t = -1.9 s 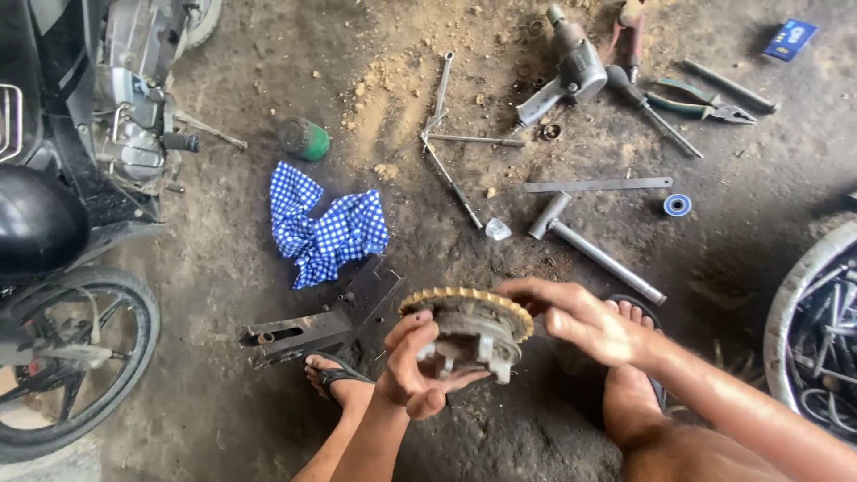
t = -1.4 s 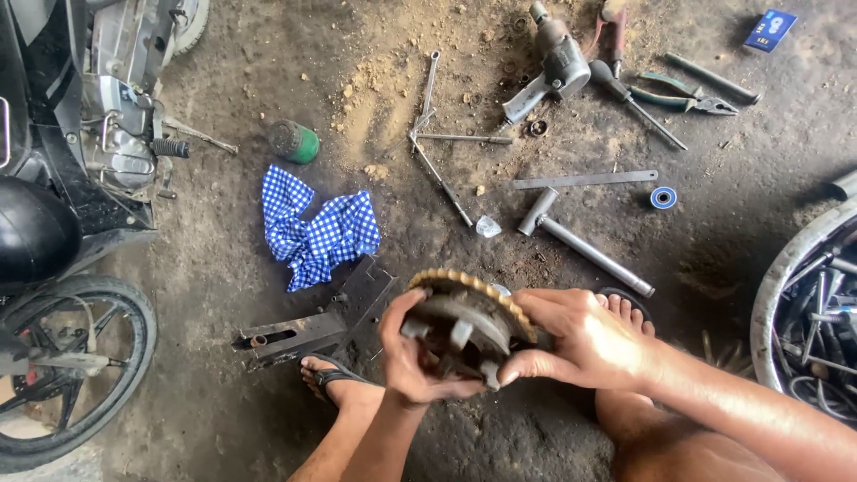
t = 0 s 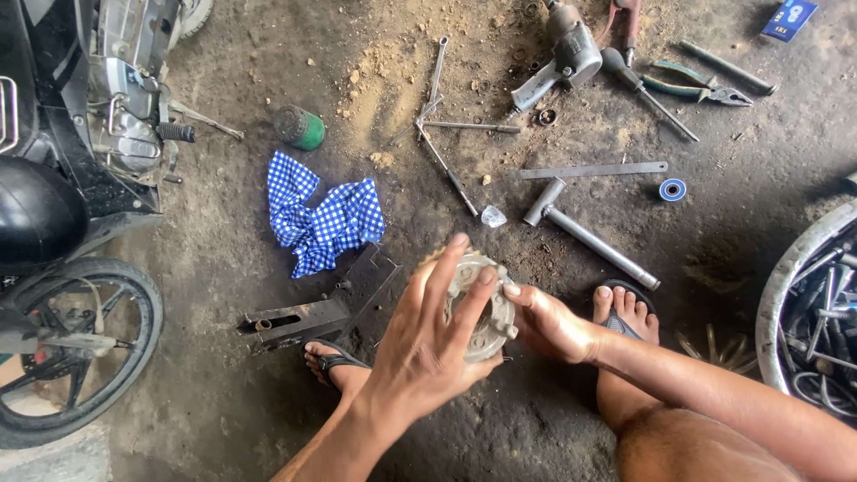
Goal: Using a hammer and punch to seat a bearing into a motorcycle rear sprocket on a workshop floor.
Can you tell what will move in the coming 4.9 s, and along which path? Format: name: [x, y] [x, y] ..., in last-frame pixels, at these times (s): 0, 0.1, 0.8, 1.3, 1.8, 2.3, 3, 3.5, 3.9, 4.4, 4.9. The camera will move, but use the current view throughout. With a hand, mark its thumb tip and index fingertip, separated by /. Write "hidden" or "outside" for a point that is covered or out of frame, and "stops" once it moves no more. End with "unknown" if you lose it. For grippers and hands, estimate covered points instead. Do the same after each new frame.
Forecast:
rear sprocket with hub: [471, 308] [473, 302] [519, 288] [474, 261] [421, 252] [424, 257] [429, 249] [437, 250] [437, 252] [438, 254] [467, 262]
short steel tube: hidden hidden [452, 276] [452, 276] [452, 276] [452, 276] [479, 275] [491, 297] [500, 297] [509, 297] [517, 301]
black motorcycle swingarm: [328, 313] [328, 313] [328, 313] [329, 299] [335, 289] stops
left hand: [500, 348]/[483, 278] [506, 350]/[478, 263] [396, 277]/[356, 237] [406, 295]/[392, 254] [437, 296]/[412, 229] [442, 291]/[422, 240] [449, 280]/[429, 238] [459, 284]/[445, 226] [447, 289]/[447, 231] [447, 291]/[449, 231] [466, 282]/[465, 245]
right hand: [512, 288]/[476, 291] [537, 272]/[507, 258] [563, 293]/[565, 282] [502, 272]/[519, 254] [450, 251]/[463, 240] [453, 263]/[469, 248] [498, 300]/[506, 279] [510, 328]/[509, 298] [525, 315]/[519, 294] [533, 319]/[523, 291] [547, 314]/[550, 293]

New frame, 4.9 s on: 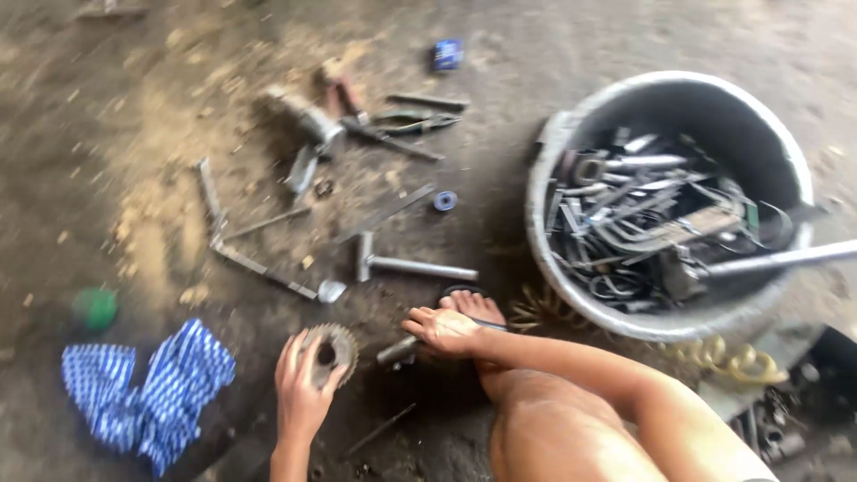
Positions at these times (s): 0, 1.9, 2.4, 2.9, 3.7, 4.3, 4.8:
metal C-clamp: [669, 232] [669, 232] [669, 232] [657, 229] [633, 224] hidden hidden
right hand: [423, 345]/[414, 326] outside [757, 217]/[774, 192] [614, 200]/[626, 197] [637, 258]/[644, 231] unknown

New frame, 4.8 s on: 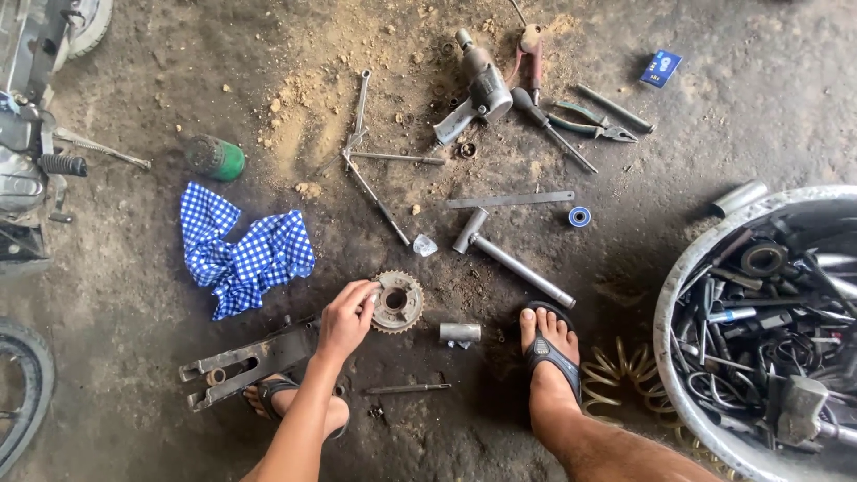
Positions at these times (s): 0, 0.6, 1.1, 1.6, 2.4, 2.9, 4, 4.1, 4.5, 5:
steel T-shaped hammer: [509, 262] [509, 262] [509, 262] [509, 262] [509, 262] [515, 262] [454, 312] [448, 324] [449, 330] [478, 309]
short metal punch: hidden hidden hidden hidden [546, 335] [372, 289] hidden hidden [385, 306] [393, 294]
left hand: [368, 299]/[377, 285] [395, 311]/[403, 302] [396, 317]/[407, 304] [401, 315]/[412, 302] [523, 349]/[525, 320] [391, 293]/[383, 281] [388, 302]/[386, 295] [389, 301]/[388, 296] [394, 303]/[389, 297] [400, 301]/[392, 291]
right hand: [751, 222]/[722, 226] outside [727, 403]/[743, 391] [708, 351]/[704, 359] [565, 384]/[556, 358] [533, 299]/[539, 266] [465, 342]/[468, 318] [456, 347]/[465, 328] [448, 349]/[452, 327] [469, 341]/[482, 328]

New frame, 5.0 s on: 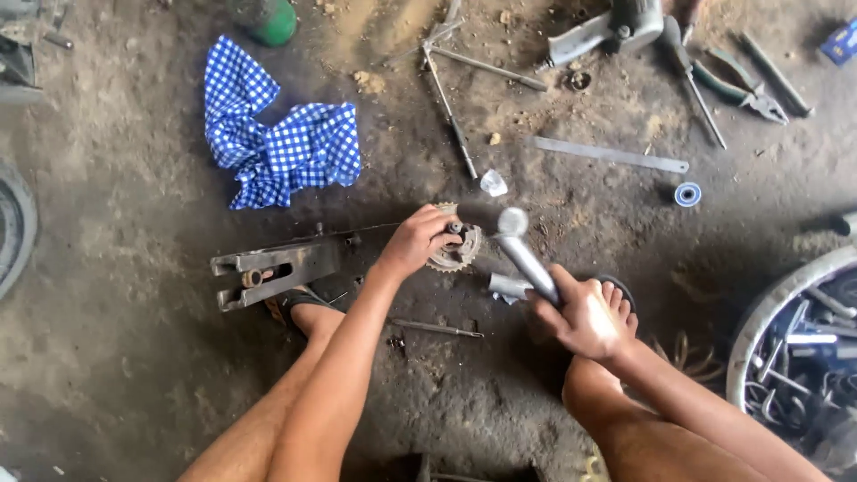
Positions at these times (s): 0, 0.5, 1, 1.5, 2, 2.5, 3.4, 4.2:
steel T-shaped hammer: [530, 265] [554, 281] [535, 279] [557, 263] [549, 269] [544, 265] [557, 266] [486, 274]
short metal punch: [454, 229] [481, 237] [476, 236] [473, 233] [484, 226] [488, 232] [447, 235] [439, 247]
left hand: [461, 240]/[454, 226] [481, 249]/[476, 234] [486, 247]/[485, 231] [480, 243]/[480, 229] [482, 235]/[484, 220] [484, 240]/[489, 228] [460, 238]/[461, 222] [453, 242]/[456, 233]
right hand: [535, 306]/[550, 295] [527, 286]/[543, 290] [519, 282]/[529, 290] [535, 266]/[541, 270] [539, 269]/[539, 276] [535, 265]/[536, 279] [538, 270]/[542, 276] [490, 298]/[501, 284]

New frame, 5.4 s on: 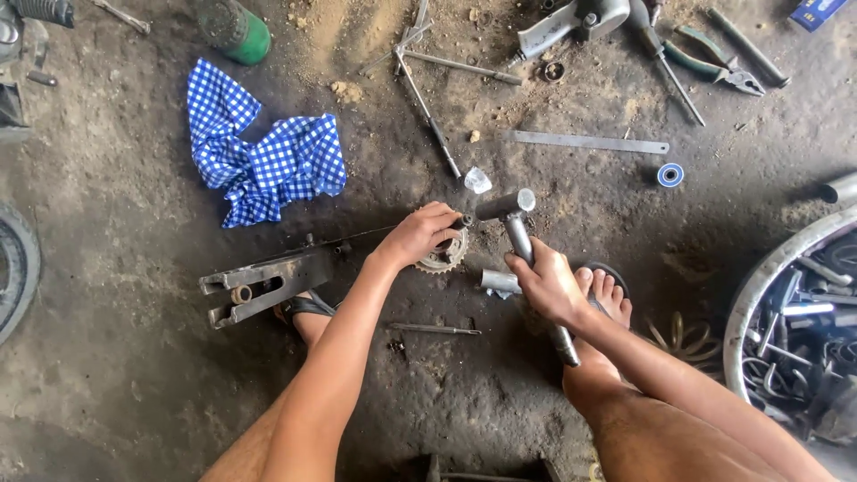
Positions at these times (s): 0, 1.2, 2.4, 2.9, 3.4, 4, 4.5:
steel T-shaped hammer: [525, 252] [515, 258] [467, 259] [469, 273] [519, 247] [525, 255] [516, 270]
left hand: [461, 231]/[461, 217] [460, 232]/[459, 219] [431, 242]/[423, 232] [426, 242]/[428, 245] [445, 234]/[444, 218] [458, 241]/[463, 222] [463, 243]/[464, 225]
right hand: [507, 259]/[516, 267] [498, 265]/[508, 271] [467, 282]/[477, 267] [455, 290]/[468, 266] [499, 263]/[511, 264] [507, 264]/[518, 270] [497, 274]/[509, 281]

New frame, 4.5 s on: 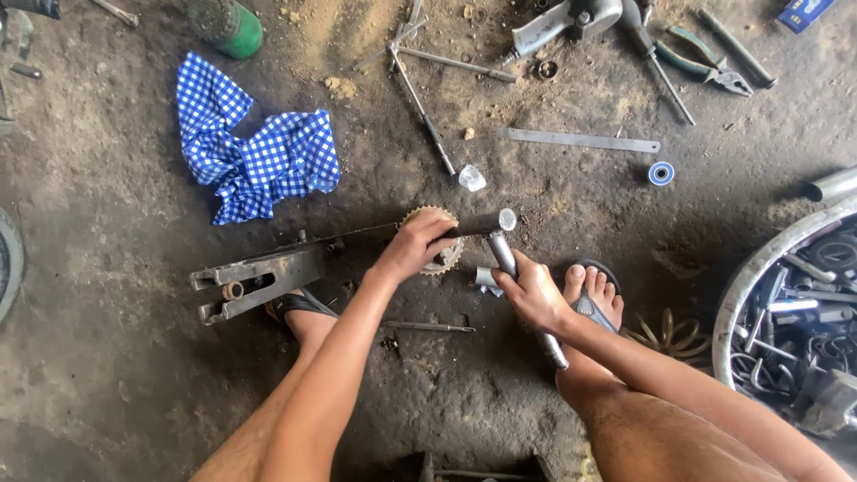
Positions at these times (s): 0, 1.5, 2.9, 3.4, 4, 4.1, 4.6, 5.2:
steel T-shaped hammer: [510, 269] [517, 257] [511, 253] [519, 256] [570, 244] [526, 270] [531, 251] [460, 265]
short metal punch: [450, 233] [420, 238] [440, 224] [459, 232] [464, 226] [454, 236] [414, 236] [416, 242]
left hand: [457, 243]/[459, 224] [436, 239]/[429, 227] [442, 231]/[441, 216] [456, 239]/[458, 224] [461, 234]/[466, 218] [458, 238]/[463, 225] [430, 239]/[425, 226] [426, 241]/[425, 231]
right hand: [492, 273]/[503, 280] [496, 266]/[503, 270] [496, 271]/[505, 267] [502, 266]/[511, 270] [533, 244]/[534, 270] [506, 273]/[518, 277] [520, 268]/[525, 269] [470, 291]/[480, 275]

